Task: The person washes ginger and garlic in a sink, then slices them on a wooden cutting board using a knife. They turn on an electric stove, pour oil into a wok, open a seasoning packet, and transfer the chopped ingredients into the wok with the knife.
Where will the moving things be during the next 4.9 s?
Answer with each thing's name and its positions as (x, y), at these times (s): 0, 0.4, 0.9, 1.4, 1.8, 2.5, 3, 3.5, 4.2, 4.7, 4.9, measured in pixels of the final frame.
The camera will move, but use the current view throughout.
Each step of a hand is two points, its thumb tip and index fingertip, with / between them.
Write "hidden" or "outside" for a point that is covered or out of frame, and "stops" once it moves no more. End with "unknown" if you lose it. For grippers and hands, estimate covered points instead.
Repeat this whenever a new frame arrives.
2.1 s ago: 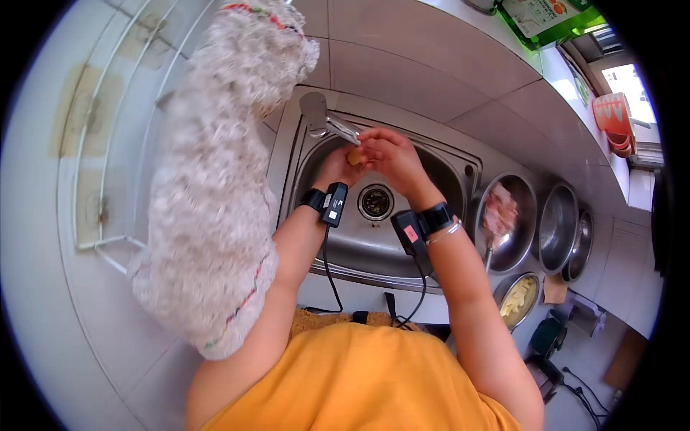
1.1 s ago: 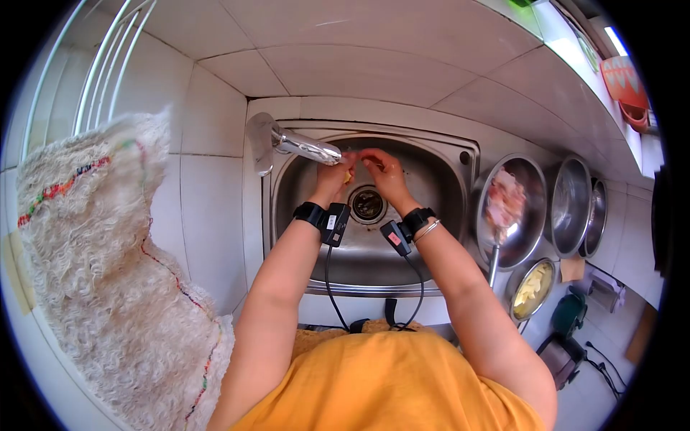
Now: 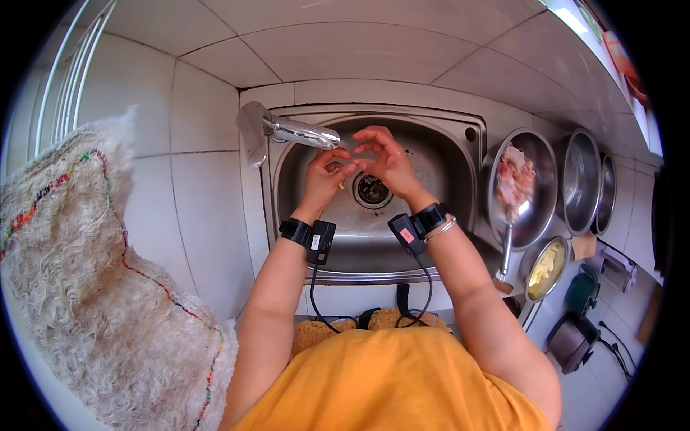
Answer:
peeled ginger piece: (337, 172) (342, 176) (346, 170) (350, 164) hidden hidden hidden hidden hidden hidden (324, 203)
cleaver with wooden handle: (492, 276) (492, 276) (492, 276) (492, 276) (492, 276) (492, 276) (492, 276) (492, 276) (492, 276) (485, 263) (484, 271)
chrome faucet lever: (252, 133) (252, 133) (252, 133) (252, 133) (252, 133) (252, 133) (267, 142) (304, 168) stops
left hand: (354, 161)/(349, 154) (339, 149)/(343, 149) (346, 128)/(352, 136) (341, 135)/(350, 155) (340, 135)/(359, 143) (355, 129)/(361, 129) (342, 174)/(335, 171) (320, 196)/(325, 180) (350, 192)/(331, 181) (347, 191)/(328, 197) (340, 197)/(323, 195)
right hand: (357, 163)/(355, 133) (345, 145)/(344, 126) (358, 144)/(356, 132) (346, 143)/(343, 138) (351, 149)/(349, 139) (367, 143)/(361, 135) (294, 195)/(262, 183) (394, 234)/(377, 216) (463, 288)/(457, 280) (498, 286)/(500, 282) (496, 293)/(499, 285)

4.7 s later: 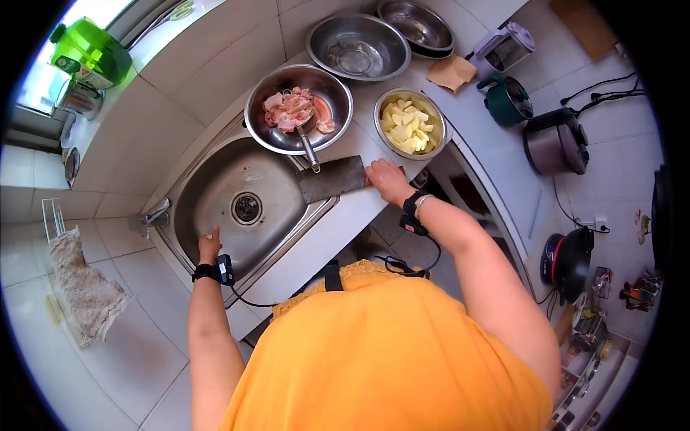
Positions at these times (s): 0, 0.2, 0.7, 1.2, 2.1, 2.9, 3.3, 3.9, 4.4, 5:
peeled ginger piece: hidden (206, 238) hidden hidden (549, 336) stops
cleaver with wooden handle: (341, 178) (339, 183) (313, 213) (451, 256) (523, 371) (551, 355) (553, 345) stops
left hand: (216, 223)/(216, 236) (210, 228)/(203, 235) (216, 218)/(210, 227) (281, 209)/(277, 219) (546, 339)/(550, 335) (553, 340)/(558, 337) stops
right hand: (377, 181)/(371, 177) (378, 186)/(372, 179) (356, 223)/(351, 222) (492, 280)/(490, 276) (518, 378)/(517, 377) (552, 366)/(551, 365) (556, 358)/(556, 357) stops

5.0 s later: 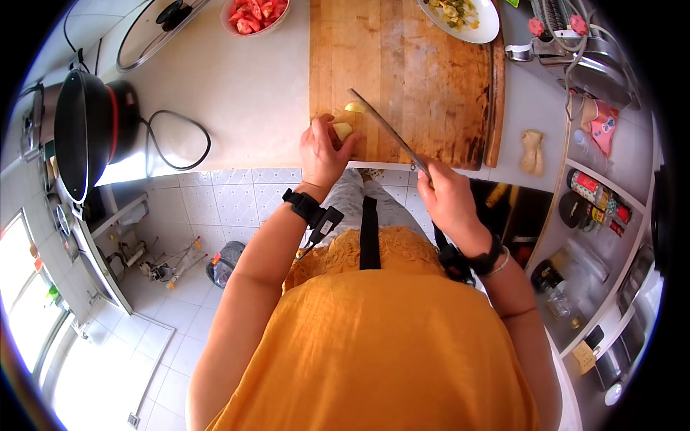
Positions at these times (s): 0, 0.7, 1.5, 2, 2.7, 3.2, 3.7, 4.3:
peeled ginger piece: (343, 130) (348, 117) (338, 119) (338, 119) (338, 123) (344, 121) stops
cleaver with wooden handle: (387, 128) (364, 142) (349, 119) (345, 115) (341, 123) stops
left hand: (344, 136)/(336, 122) (343, 138)/(348, 130) (342, 139)/(345, 132) (339, 139)/(345, 129) (338, 138)/(342, 131) stops
right hand: (422, 172)/(421, 162) (416, 181)/(411, 164) (393, 158)/(386, 143) (383, 150)/(382, 137) stops

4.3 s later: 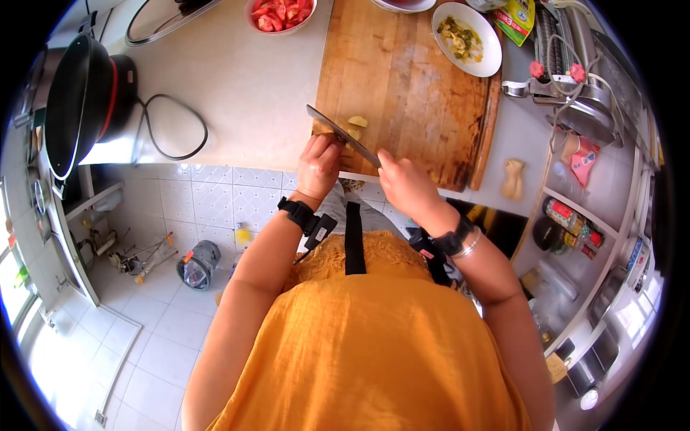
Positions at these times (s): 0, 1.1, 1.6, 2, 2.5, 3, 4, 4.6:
peeled ginger piece: (351, 131) (354, 134) (363, 132) (353, 137) (348, 142) (351, 143) (355, 129) (365, 129)
cleaver with wooden handle: (345, 136) (338, 138) (403, 123) (361, 155) (379, 138) (388, 136) (358, 139) (354, 135)
left hand: (336, 147)/(342, 144) (331, 151)/(341, 145) (360, 124)/(365, 110) (301, 124)/(301, 119) (340, 152)/(349, 143) (354, 150)/(351, 129) (348, 151)/(358, 140) (350, 148)/(358, 140)
right hand: (383, 170)/(383, 156) (375, 168)/(374, 153) (418, 164)/(425, 165) (393, 183)/(398, 179) (403, 173)/(411, 170) (412, 176)/(418, 174) (398, 175)/(396, 160) (389, 167)/(389, 155)

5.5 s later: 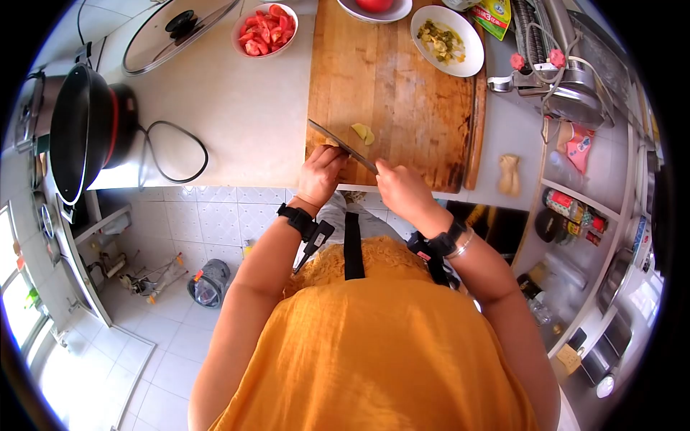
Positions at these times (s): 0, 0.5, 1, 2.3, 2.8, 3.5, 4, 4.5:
peeled ginger piece: (357, 138) (359, 139) (358, 138) (360, 135) (360, 139) (361, 138) (366, 134) (379, 142)
cleaver with wooden handle: (344, 147) (345, 147) (345, 147) (349, 144) (339, 144) (346, 150) (354, 135) (381, 172)
left hand: (340, 161)/(347, 153) (339, 163)/(346, 154) (338, 164)/(345, 154) (335, 164)/(340, 156) (336, 163)/(341, 156) (331, 161)/(338, 155) (341, 154)/(349, 145) (362, 159)/(376, 156)
right hand: (378, 175)/(379, 165) (377, 174)/(378, 166) (378, 176)/(379, 169) (381, 175)/(385, 169) (370, 172)/(376, 168) (377, 180)/(383, 176) (381, 165)/(388, 167) (419, 178)/(419, 178)

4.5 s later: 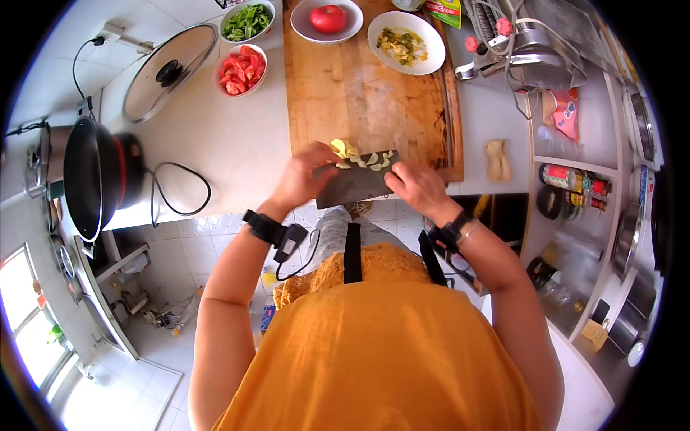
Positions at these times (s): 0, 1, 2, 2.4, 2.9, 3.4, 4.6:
peeled ginger piece: (350, 153) (337, 142) (366, 151) stops
cleaver with wooden handle: (360, 180) (361, 190) (437, 151) (419, 135) (405, 133) stops
left hand: (338, 171)/(349, 166) (374, 160)/(384, 156) (373, 156)/(373, 134) (368, 165)/(378, 149) (349, 144)/(355, 129) (353, 149)/(351, 139) (377, 156)/(378, 145)
right hand: (395, 179)/(395, 178) (396, 180)/(398, 182) (446, 180)/(453, 173) (428, 169)/(434, 161) (556, 210)/(558, 204) (550, 191)/(551, 190) (558, 197)/(557, 195)

